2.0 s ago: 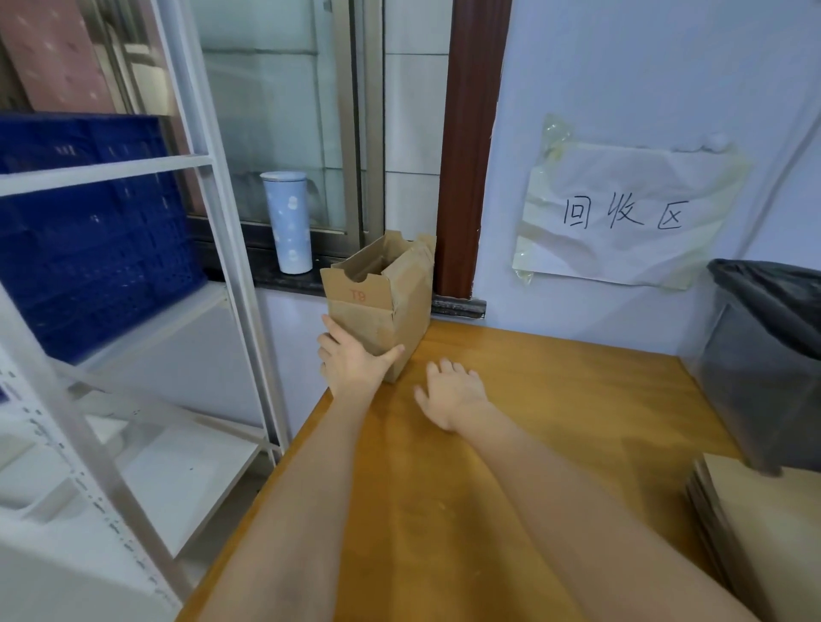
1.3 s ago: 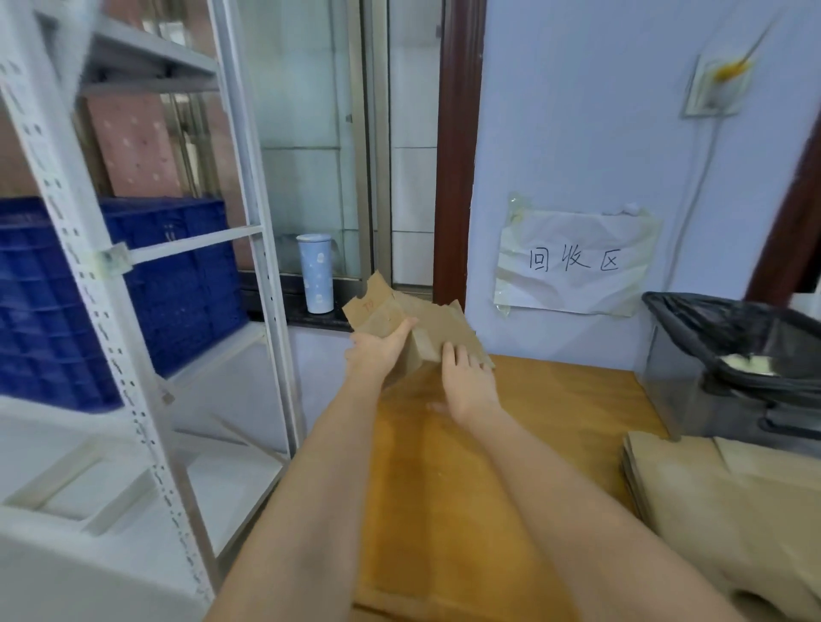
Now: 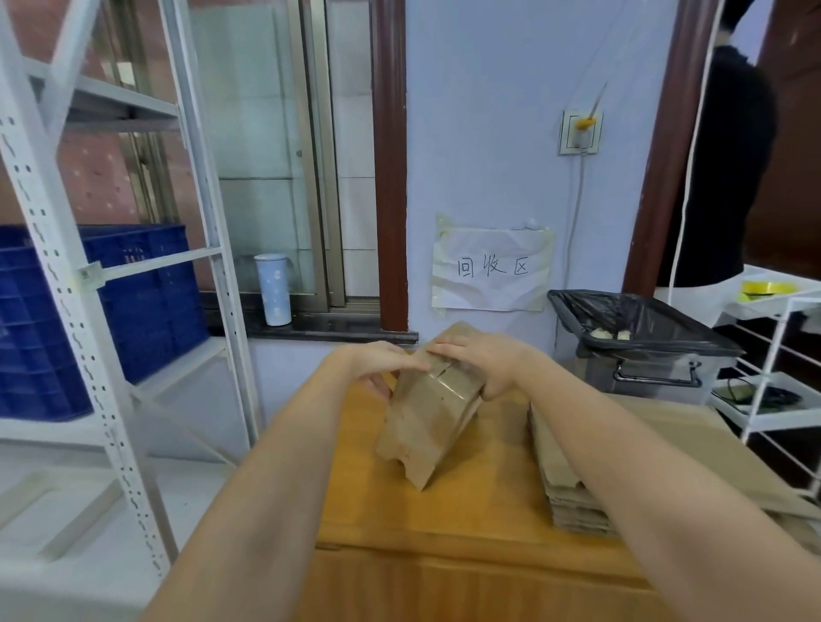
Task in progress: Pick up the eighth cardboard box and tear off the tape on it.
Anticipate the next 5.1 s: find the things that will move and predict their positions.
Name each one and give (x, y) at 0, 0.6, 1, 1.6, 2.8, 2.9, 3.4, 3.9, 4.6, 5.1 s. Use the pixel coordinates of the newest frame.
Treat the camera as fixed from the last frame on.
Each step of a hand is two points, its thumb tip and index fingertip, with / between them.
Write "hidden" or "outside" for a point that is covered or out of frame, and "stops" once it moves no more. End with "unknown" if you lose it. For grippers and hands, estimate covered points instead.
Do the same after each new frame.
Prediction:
small brown cardboard box: (432, 407) (430, 425) (443, 425) (448, 429) stops
strip of clear packing tape: (448, 368) (437, 380) (446, 384) stops
left hand: (435, 362)/(418, 364) (433, 411)/(426, 370) (439, 426)/(435, 380) (442, 433)/(440, 383) (446, 424)/(438, 387) (447, 424)/(436, 389) (449, 421)/(433, 395) (448, 413)/(433, 395) (450, 424)/(436, 392) (451, 417)/(434, 393)
right hand: (484, 392)/(427, 341) (473, 387)/(448, 374) (454, 425)/(457, 389) (457, 426)/(458, 394) (447, 428)/(467, 403) (448, 428)/(468, 407) (449, 444)/(470, 410) (461, 449)/(479, 423) (449, 433)/(465, 400) (458, 451)/(479, 421)

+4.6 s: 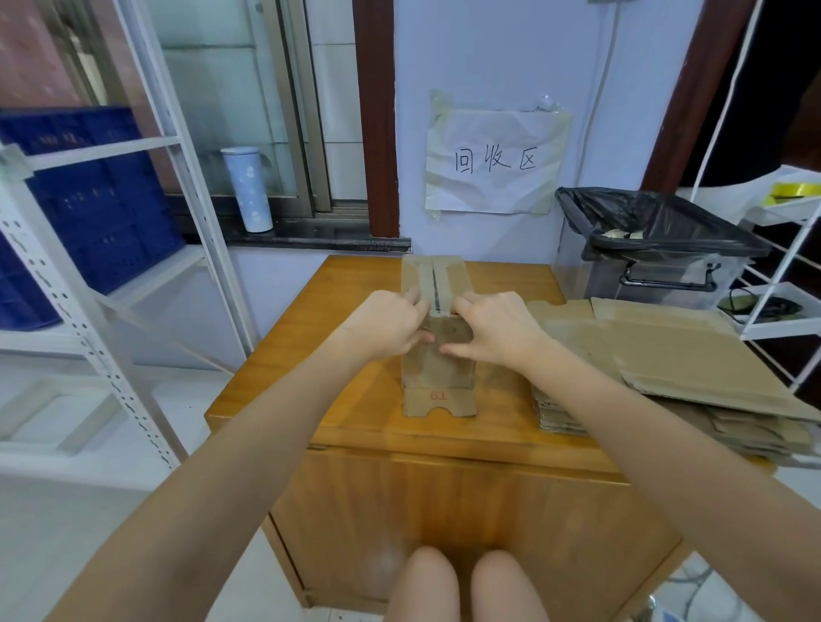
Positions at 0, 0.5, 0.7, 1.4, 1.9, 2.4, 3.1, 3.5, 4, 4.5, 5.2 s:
left hand: (438, 328)/(425, 296) (440, 321)/(422, 296) (438, 316)/(419, 303) (429, 342)/(427, 297) (436, 328)/(427, 298) (432, 316)/(426, 303) (425, 328)/(427, 299) (425, 316)/(424, 305) (420, 312)/(416, 310) (420, 315)/(418, 318) (414, 325)/(422, 308)
right hand: (436, 338)/(455, 304) (446, 356)/(469, 325) (439, 328)/(462, 311) (431, 331)/(454, 307) (440, 308)/(457, 314) (427, 318)/(457, 311) (432, 312)/(453, 315) stops

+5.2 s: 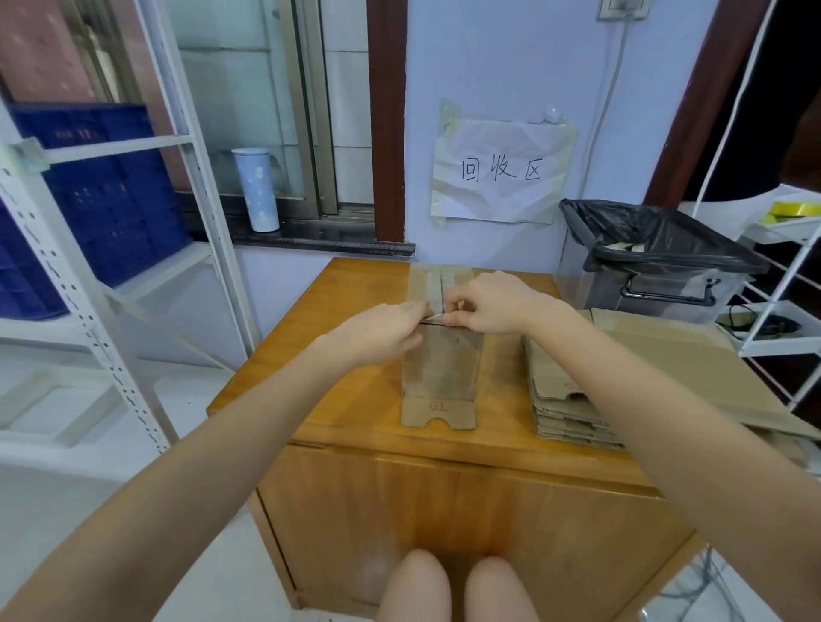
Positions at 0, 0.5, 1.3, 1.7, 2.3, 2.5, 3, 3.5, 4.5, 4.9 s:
strip of clear packing tape: (437, 308) (437, 311) (430, 318) (430, 319) (424, 327) (422, 327) (426, 310) (423, 288) (447, 305) (449, 309)
left hand: (416, 328)/(425, 312) (423, 333)/(432, 312) (411, 343)/(408, 308) (415, 347)/(411, 300) (408, 356)/(394, 355) (398, 351)/(387, 351) (353, 334)/(356, 333) (368, 268)/(366, 273) (452, 302)/(442, 295) (449, 303)/(442, 301)
right hand: (437, 315)/(454, 316) (440, 318)/(458, 317) (441, 322)/(461, 320) (443, 323)/(463, 319) (443, 320)/(465, 318) (441, 323)/(463, 320) (445, 327)/(466, 319) (434, 333)/(450, 321) (449, 304)/(464, 317) (452, 315)/(457, 318)

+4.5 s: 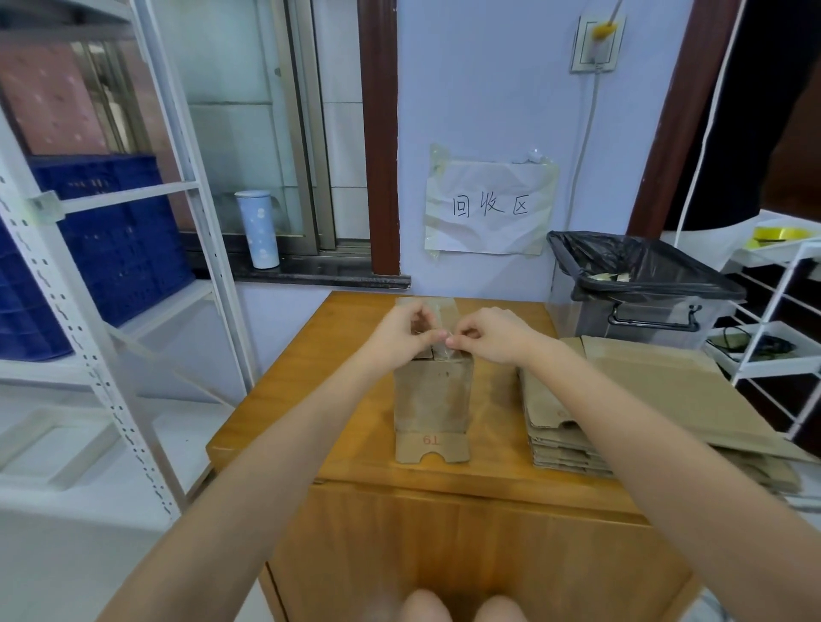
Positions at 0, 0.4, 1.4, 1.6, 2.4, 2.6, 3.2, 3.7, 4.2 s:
strip of clear packing tape: (440, 337) (442, 342) (442, 346) (445, 346) (443, 348) (446, 350) (455, 351) (444, 330) (432, 330)
left hand: (445, 335)/(435, 329) (442, 335)/(435, 334) (443, 348)/(436, 349) (442, 348)/(429, 350) (445, 350)/(439, 348) (445, 350)/(435, 350) (445, 350)/(438, 352) (434, 334)/(431, 338) (436, 335)/(429, 336)
right hand: (442, 337)/(457, 348) (445, 347)/(451, 350) (447, 372)/(463, 342) (457, 364)/(463, 341) (458, 396)/(467, 346) (458, 383)/(476, 371) (484, 340)/(494, 340) (466, 322)/(472, 323) (432, 336)/(447, 321)

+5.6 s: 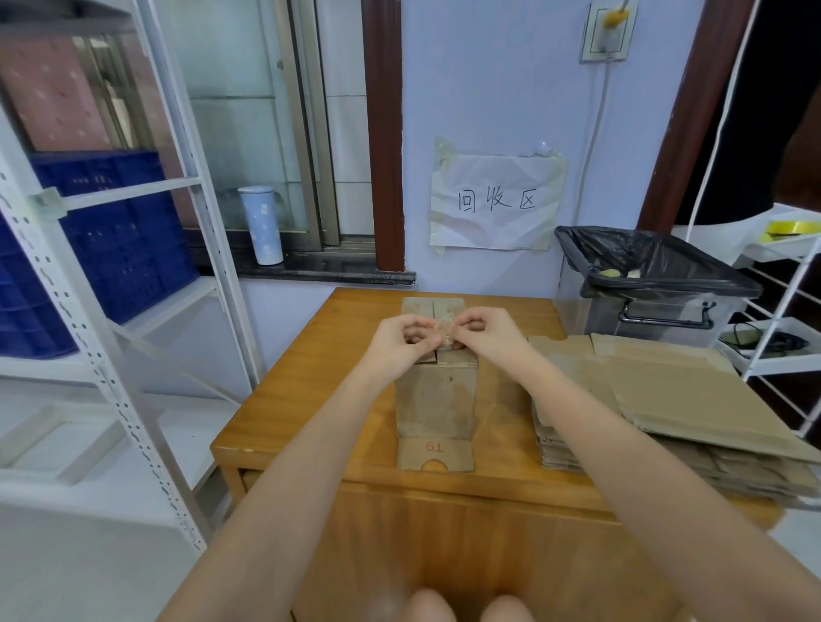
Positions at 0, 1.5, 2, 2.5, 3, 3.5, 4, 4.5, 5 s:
strip of clear packing tape: (445, 333) (438, 340) (432, 338) (415, 341) (381, 338) (403, 334) (416, 337) (420, 340) (425, 336)
left hand: (441, 340)/(438, 326) (438, 347)/(431, 332) (439, 355)/(422, 332) (399, 346)/(385, 336) (365, 326)/(362, 333) (358, 340)/(361, 334) (382, 338)/(385, 331) (397, 338)/(398, 332) (395, 337)/(395, 331)
right hand: (449, 331)/(448, 331) (435, 349)/(444, 344) (430, 348)/(439, 344) (401, 336)/(432, 353) (370, 333)/(393, 343) (394, 328)/(408, 331) (410, 341)/(417, 329) (413, 335)/(422, 335) (418, 331)/(428, 321)

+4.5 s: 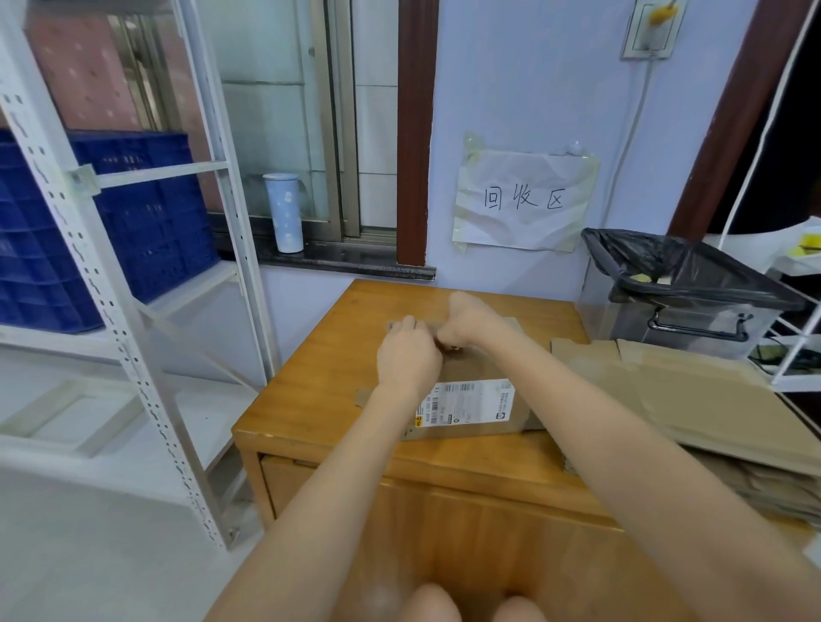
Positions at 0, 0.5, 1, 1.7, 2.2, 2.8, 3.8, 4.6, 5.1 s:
strip of clear packing tape: (445, 336) (450, 331) (483, 332) (472, 331) (474, 329) (499, 321) (511, 322) (505, 328) (513, 328)
right hand: (438, 330)/(448, 331) (443, 327)/(454, 317) (484, 341)/(493, 326) (463, 325)/(474, 330) (471, 326)/(480, 327) (489, 312)/(518, 312) (508, 309)/(511, 320) (495, 339)/(519, 342) (522, 337)/(524, 339)

